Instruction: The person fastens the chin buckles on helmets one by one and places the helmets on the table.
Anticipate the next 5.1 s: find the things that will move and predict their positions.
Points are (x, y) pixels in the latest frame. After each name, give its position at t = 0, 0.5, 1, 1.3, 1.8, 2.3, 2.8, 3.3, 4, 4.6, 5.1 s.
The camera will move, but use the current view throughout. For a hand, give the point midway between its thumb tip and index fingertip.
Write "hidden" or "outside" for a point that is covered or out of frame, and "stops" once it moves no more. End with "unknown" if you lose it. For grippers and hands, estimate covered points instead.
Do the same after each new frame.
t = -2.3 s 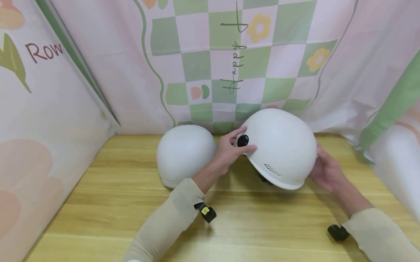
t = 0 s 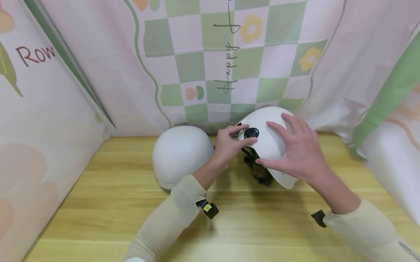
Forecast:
white helmet with chin strap: (274, 146) (274, 145) (275, 143) (276, 143) (278, 141) (280, 140) (282, 140) stops
left hand: (262, 132) (264, 131) (266, 129) (265, 129) (260, 128) (257, 147) (261, 157) (261, 156) (256, 152) (256, 149) (254, 147)
right hand: (272, 143) (271, 141) (276, 137) (279, 135) (283, 131) (286, 129) (289, 128) (292, 128) (307, 125) (314, 125) (319, 124)

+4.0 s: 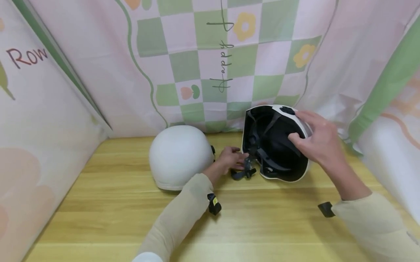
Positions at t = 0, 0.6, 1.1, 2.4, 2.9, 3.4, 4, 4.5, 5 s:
white helmet with chin strap: (278, 143) (278, 142) (279, 141) (278, 138) (277, 139) (278, 140) (278, 145) (276, 148) (273, 150)
left hand: (253, 150) (253, 147) (251, 145) (248, 137) (247, 135) (248, 133) (248, 132) (244, 131) (243, 130)
right hand: (303, 122) (309, 122) (315, 121) (319, 126) (320, 128) (320, 129) (318, 136) (318, 140) (317, 141)

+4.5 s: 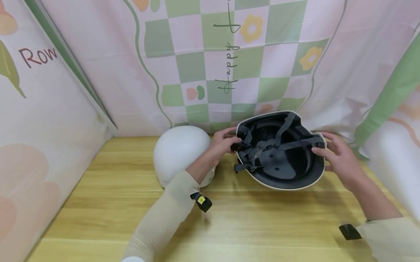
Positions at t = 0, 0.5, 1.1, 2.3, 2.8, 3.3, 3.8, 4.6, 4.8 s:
white helmet with chin strap: (280, 150) (277, 152) (276, 152) (273, 152) (265, 154) (261, 154) stops
left hand: (248, 133) (247, 132) (253, 145) (249, 140) (240, 148) (235, 151) (234, 150) (237, 148) (239, 148)
right hand: (323, 142) (322, 143) (318, 143) (317, 145) (312, 150) (308, 151) (309, 152) (291, 142) (280, 146)

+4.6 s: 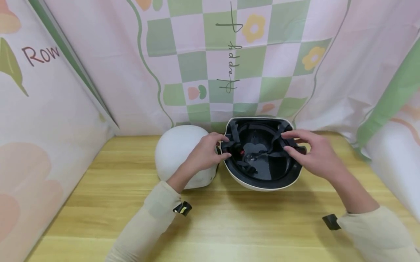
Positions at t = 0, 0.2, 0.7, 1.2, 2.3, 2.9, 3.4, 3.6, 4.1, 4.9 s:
left hand: (238, 148) (240, 148) (241, 148) (244, 146) (246, 146) (245, 146) (246, 146) (246, 147) (249, 147) (252, 144)
right hand: (292, 142) (281, 146) (265, 148) (266, 149) (267, 156) (268, 154) (270, 152) (271, 151) (276, 145) (283, 141)

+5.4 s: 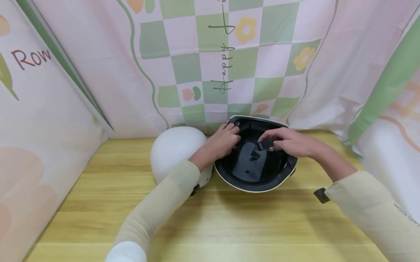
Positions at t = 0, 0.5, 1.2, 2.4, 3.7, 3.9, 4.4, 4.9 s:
left hand: (244, 144) (245, 146) (246, 142) (245, 140) (247, 133) (246, 132) (247, 132) (246, 127)
right hand: (274, 143) (268, 144) (263, 136) (267, 134) (272, 128) stops

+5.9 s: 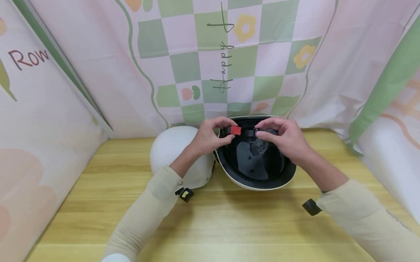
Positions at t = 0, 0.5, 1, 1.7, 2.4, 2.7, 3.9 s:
right hand: (265, 130) (263, 130) (260, 129) (259, 130) (257, 136) (259, 135) (253, 135)

